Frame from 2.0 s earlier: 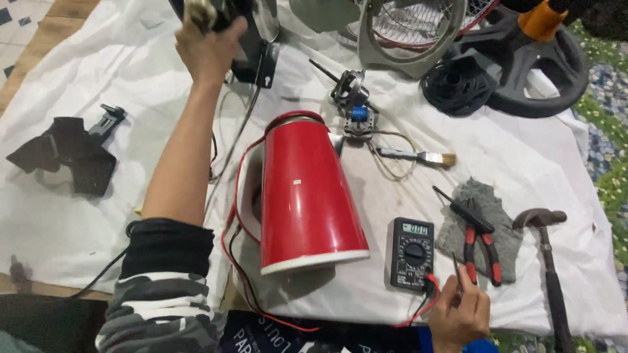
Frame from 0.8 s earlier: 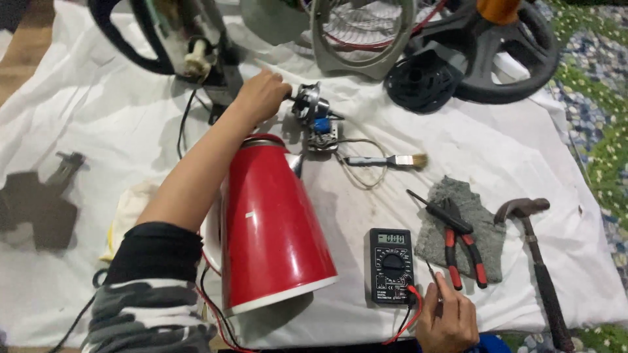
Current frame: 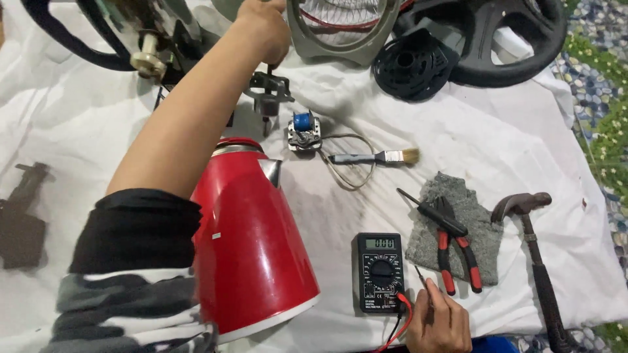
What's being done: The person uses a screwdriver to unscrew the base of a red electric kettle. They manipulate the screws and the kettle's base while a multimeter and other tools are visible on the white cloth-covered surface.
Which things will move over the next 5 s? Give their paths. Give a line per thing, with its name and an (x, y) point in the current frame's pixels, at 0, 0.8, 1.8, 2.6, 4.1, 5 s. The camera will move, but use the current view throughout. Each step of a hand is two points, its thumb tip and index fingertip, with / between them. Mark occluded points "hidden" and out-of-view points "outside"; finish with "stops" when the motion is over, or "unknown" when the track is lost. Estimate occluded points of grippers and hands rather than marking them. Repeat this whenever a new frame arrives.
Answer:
red electric kettle: (249, 241) (249, 241) (249, 241) (249, 241) (247, 226) (251, 222)
clear-handled screwdriver: (426, 289) (427, 289) (428, 291) (446, 303) (313, 321) (313, 320)
metal motor rotor with long shaft: (269, 90) (251, 91) stops
small motor stator with blue coil and wire: (304, 131) (307, 137) (314, 89) stops
small paintbrush: (378, 157) (378, 157) (386, 122) (413, 176) stops
left hand: (276, 65)/(279, 41) (298, 158)/(314, 118) (410, 128)/(393, 116) (289, 234)/(287, 173) (275, 313)/(242, 261) (281, 309)/(246, 259)
right hand: (426, 289)/(429, 281) (428, 284)/(428, 278) (428, 287)/(429, 278) (438, 299)/(447, 290) (318, 338)/(313, 312) (318, 338)/(314, 313)

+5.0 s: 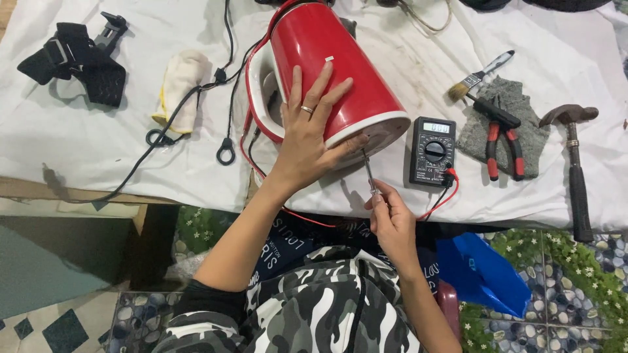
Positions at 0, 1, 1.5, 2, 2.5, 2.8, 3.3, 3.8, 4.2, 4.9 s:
red electric kettle: (332, 82) (331, 80) (331, 80) (323, 88) (323, 88) (320, 86) (320, 83) (319, 84) (317, 83) (315, 82)
clear-handled screwdriver: (372, 184) (370, 185) (377, 180) (378, 171) (376, 172) (376, 171) (384, 182) (389, 187) (389, 177) (395, 172)
left hand: (366, 139)/(349, 82) (368, 137)/(351, 81) (368, 136)/(352, 81) (304, 170)/(292, 160) (382, 160)/(388, 166) (381, 160)/(386, 162) (375, 158)/(385, 158) (378, 156)/(383, 156) (379, 150)/(380, 149) (382, 148)/(381, 146)
right hand: (377, 197)/(371, 182) (372, 197)/(369, 181) (380, 192)/(380, 175) (390, 187)/(378, 175) (384, 183)/(377, 171) (383, 186)/(378, 172) (392, 201)/(388, 193) (397, 210)/(404, 185) (396, 193)/(394, 183) (405, 187)/(405, 173)

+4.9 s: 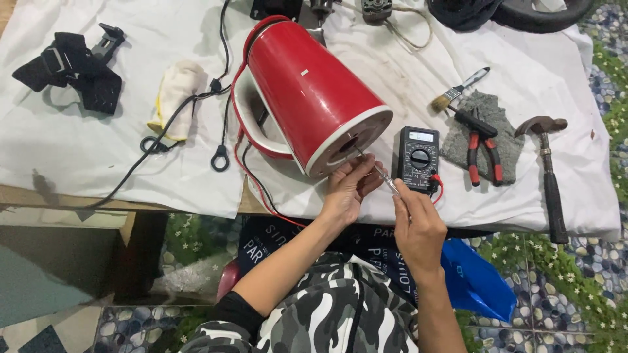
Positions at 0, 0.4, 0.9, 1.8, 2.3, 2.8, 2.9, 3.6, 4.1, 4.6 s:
clear-handled screwdriver: (387, 178) (387, 178) (393, 171) (378, 179) (375, 181) (367, 181) (366, 182) (367, 171) stops
left hand: (374, 157)/(372, 155) (372, 158)/(375, 156) (353, 150)/(334, 82) (340, 147)/(337, 100) (337, 147)/(336, 101) (336, 147)/(336, 102) (337, 146)/(335, 101) (342, 148)/(339, 99) (342, 147)/(338, 97) (299, 145)/(285, 120)
right hand: (397, 193)/(396, 180) (404, 192)/(399, 184) (408, 191)/(401, 183) (385, 190)/(381, 186) (378, 194)/(380, 182) (367, 191)/(365, 178) (372, 192)/(365, 181) (380, 184)/(370, 178) (370, 185)/(369, 171) (379, 189)/(370, 172)

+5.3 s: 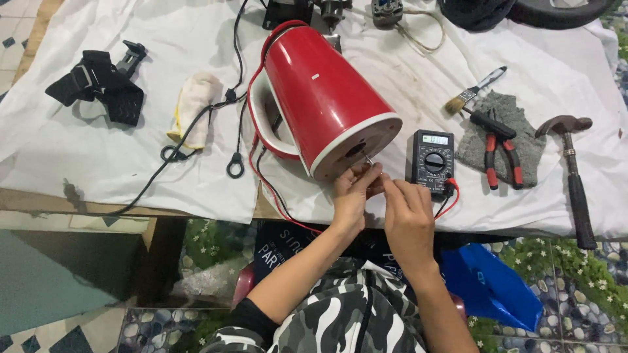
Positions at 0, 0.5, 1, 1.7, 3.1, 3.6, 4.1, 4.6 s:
clear-handled screwdriver: (382, 176) (393, 182) (393, 182) (393, 181) (394, 180) (390, 182) (387, 187) (392, 186)
left hand: (382, 161)/(377, 168) (376, 157)/(374, 161) (373, 157)/(374, 156) (371, 155)/(372, 154) (378, 158)/(377, 154) (376, 159)/(380, 152) (376, 163)/(379, 154) (382, 168)/(384, 161)
right hand: (386, 189)/(383, 177) (407, 200)/(406, 187) (412, 202)/(409, 191) (409, 199)/(409, 188) (412, 200)/(408, 189) (401, 204)/(402, 196) (394, 206)/(397, 194) (394, 201)/(398, 192)

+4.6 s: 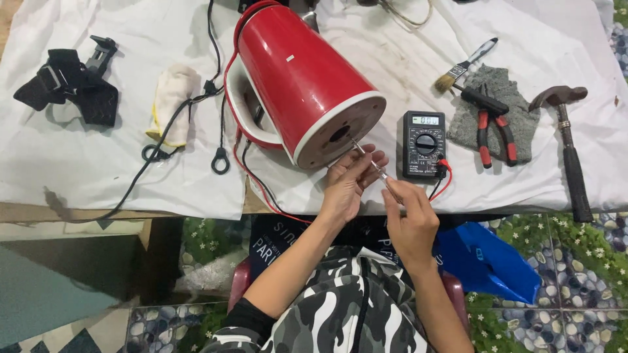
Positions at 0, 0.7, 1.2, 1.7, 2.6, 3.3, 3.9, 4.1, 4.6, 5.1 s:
clear-handled screwdriver: (382, 173) (377, 167) (382, 161) (374, 165) (376, 163) (374, 160) (380, 150) (380, 150) (379, 159) (379, 159)
left hand: (370, 154)/(373, 146) (328, 160)/(278, 127) (325, 150)/(289, 115) (324, 151)/(288, 115) (324, 150)/(290, 113) (322, 150)/(289, 112) (322, 148)/(290, 112) (324, 161)/(287, 149) (369, 134)/(374, 141) (365, 135)/(376, 135)
right hand: (385, 188)/(388, 178) (389, 186)/(387, 168) (391, 171)/(391, 160) (377, 169)/(378, 159) (379, 171)/(378, 157) (377, 166)/(373, 154) (386, 152)/(374, 149) (382, 151)/(375, 153) (377, 168)/(367, 155) (392, 178)/(395, 166)

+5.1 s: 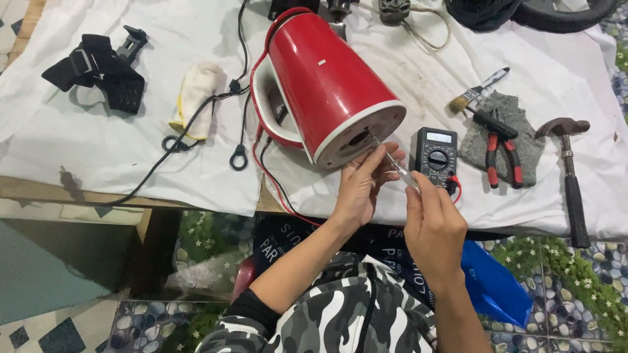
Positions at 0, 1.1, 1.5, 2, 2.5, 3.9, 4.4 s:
left hand: (387, 143)/(396, 144) (389, 143)/(392, 137) (376, 137)/(379, 130) (366, 130)/(373, 126) (365, 130)/(372, 127) (364, 131)/(368, 130) (364, 132)/(367, 130)
right hand: (410, 185)/(414, 174) (424, 188)/(420, 177) (402, 188)/(421, 171) (406, 186)/(412, 176) (402, 182)/(419, 172) (401, 173)/(407, 169) (403, 171)/(409, 167)

